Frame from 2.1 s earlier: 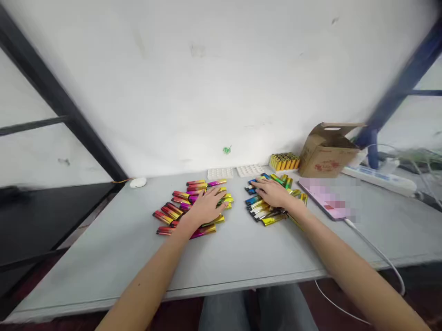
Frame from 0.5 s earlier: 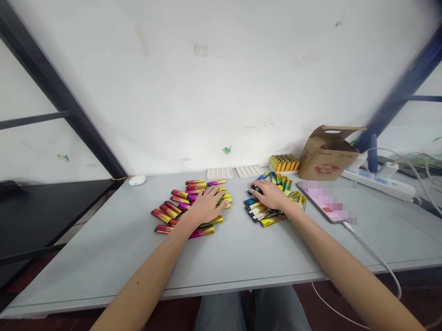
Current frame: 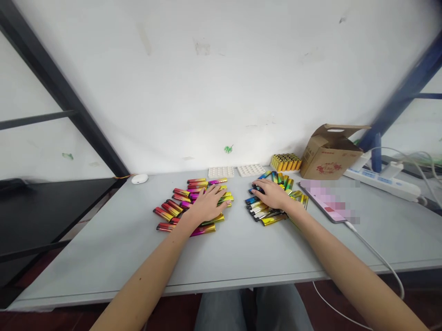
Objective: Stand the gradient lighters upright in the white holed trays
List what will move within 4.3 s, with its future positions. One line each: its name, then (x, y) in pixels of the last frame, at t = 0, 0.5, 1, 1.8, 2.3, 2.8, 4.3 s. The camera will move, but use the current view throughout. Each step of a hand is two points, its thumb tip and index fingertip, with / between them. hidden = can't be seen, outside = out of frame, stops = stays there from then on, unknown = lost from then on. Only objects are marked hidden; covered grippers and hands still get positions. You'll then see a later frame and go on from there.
pile of pink, red and green gradient lighters: (190, 205) (190, 205) (190, 207) (187, 206) (187, 207) (183, 206) (178, 203)
left hand: (229, 202)/(228, 193) (235, 195)/(226, 180) (232, 197)/(229, 187) (225, 198)/(225, 188) (236, 195)/(225, 183) (225, 194)/(223, 185) (228, 211)/(228, 199)

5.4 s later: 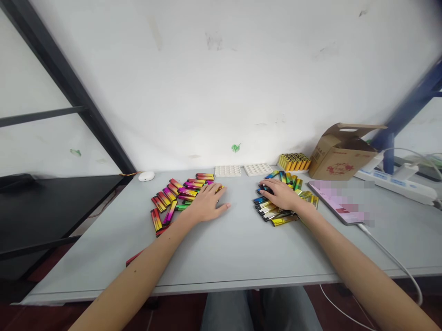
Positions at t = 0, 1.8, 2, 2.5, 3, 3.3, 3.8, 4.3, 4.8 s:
white holed tray: (228, 171) (228, 171) (228, 171) (228, 171) (228, 171) (228, 171) (228, 171) (236, 186) (235, 198)
red-gold gradient lighter: (135, 258) hidden (161, 211) hidden hidden hidden hidden hidden hidden
right hand: (262, 190)/(259, 186) (262, 190)/(260, 186) (262, 190)/(260, 186) (262, 191)/(260, 186) (261, 190)/(259, 185) (264, 187)/(261, 181) (234, 184)/(232, 174) (247, 197)/(245, 193) (246, 208)/(242, 203)

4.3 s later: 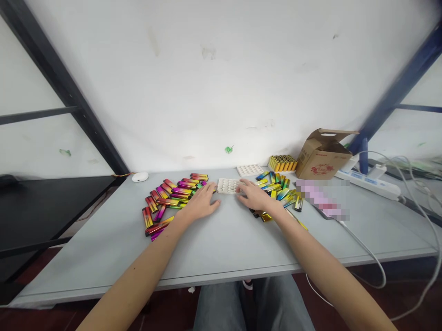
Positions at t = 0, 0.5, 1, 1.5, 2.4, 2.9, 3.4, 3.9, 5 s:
white holed tray: (229, 186) (228, 197) stops
purple-gold gradient lighter: hidden hidden hidden hidden (210, 190) (212, 188) (214, 184) (213, 182) (218, 189)
left hand: (219, 200)/(220, 188) (224, 208)/(221, 188) (223, 210)/(223, 192) (225, 209)/(223, 190) (219, 195)/(215, 191) (220, 186)/(216, 192) (215, 187)/(214, 185) (215, 176)/(218, 178) (219, 182)/(220, 191)
right hand: (239, 195)/(237, 192) (238, 206)/(234, 202) (237, 209)/(235, 186) (241, 209)/(240, 188) (240, 199)/(239, 184) (239, 203)/(236, 189) stops

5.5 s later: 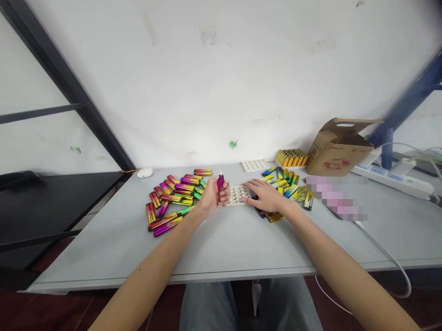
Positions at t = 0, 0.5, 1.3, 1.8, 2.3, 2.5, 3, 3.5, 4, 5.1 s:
purple-gold gradient lighter: (221, 186) (211, 179) (213, 180) (216, 180) (218, 182) stops
purple-gold gradient lighter: hidden hidden hidden hidden hidden (188, 181) (188, 181) (189, 179) (192, 174) (204, 179)
left hand: (221, 176)/(223, 188) (215, 171)/(219, 174) (224, 181)/(224, 177) (225, 182)/(225, 180) (223, 185)/(221, 188) (224, 188)/(219, 185) (199, 186)/(202, 184) (191, 188)/(197, 178) (193, 179)/(195, 168) (203, 164)/(210, 176)

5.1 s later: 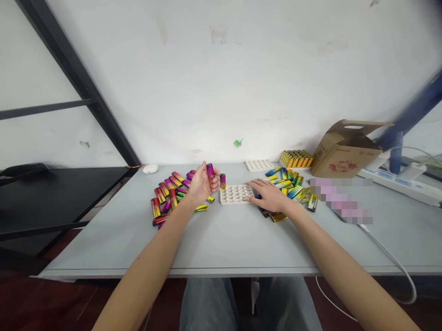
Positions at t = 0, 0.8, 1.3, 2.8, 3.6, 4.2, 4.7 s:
purple-gold gradient lighter: (211, 176) (222, 184) (225, 186) (224, 175) (229, 179) stops
left hand: (208, 162)/(215, 174) (223, 176)/(224, 184) (226, 179)/(227, 187) (229, 176)/(229, 173) (232, 181)/(234, 170) (233, 184)/(236, 167) (232, 184)/(229, 166)

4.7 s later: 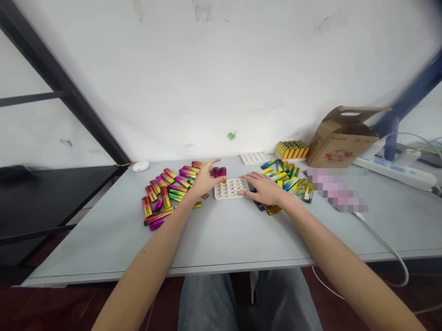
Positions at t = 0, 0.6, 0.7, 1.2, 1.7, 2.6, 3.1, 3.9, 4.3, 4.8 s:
purple-gold gradient lighter: hidden (187, 173) (187, 173) (187, 173) (187, 173) hidden hidden hidden (184, 171) (191, 161)
left hand: (226, 178)/(222, 160) (221, 181)/(217, 161) (219, 180)/(217, 163) (222, 181)/(217, 161) (222, 178)/(214, 158) (199, 176)/(191, 178) (202, 181)/(195, 176) (191, 172)/(195, 174) (185, 169)/(187, 171) (189, 166)/(186, 156)

